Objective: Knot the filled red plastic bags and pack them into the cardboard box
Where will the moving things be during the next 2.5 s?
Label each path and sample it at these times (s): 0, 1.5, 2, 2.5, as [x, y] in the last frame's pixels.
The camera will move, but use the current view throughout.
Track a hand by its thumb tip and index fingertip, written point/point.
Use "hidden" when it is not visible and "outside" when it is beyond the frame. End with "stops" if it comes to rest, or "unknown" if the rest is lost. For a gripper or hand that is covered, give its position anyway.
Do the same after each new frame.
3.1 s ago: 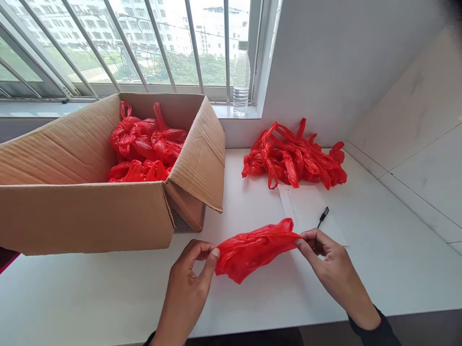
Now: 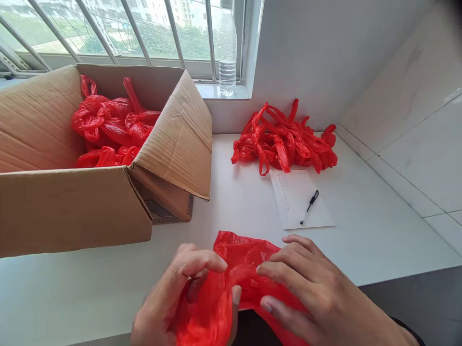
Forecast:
red plastic bag: [240, 279] [248, 261] [260, 264] [269, 260]
right hand: [269, 287]/[261, 277] [275, 288]/[251, 281] [256, 260]/[247, 256] unknown

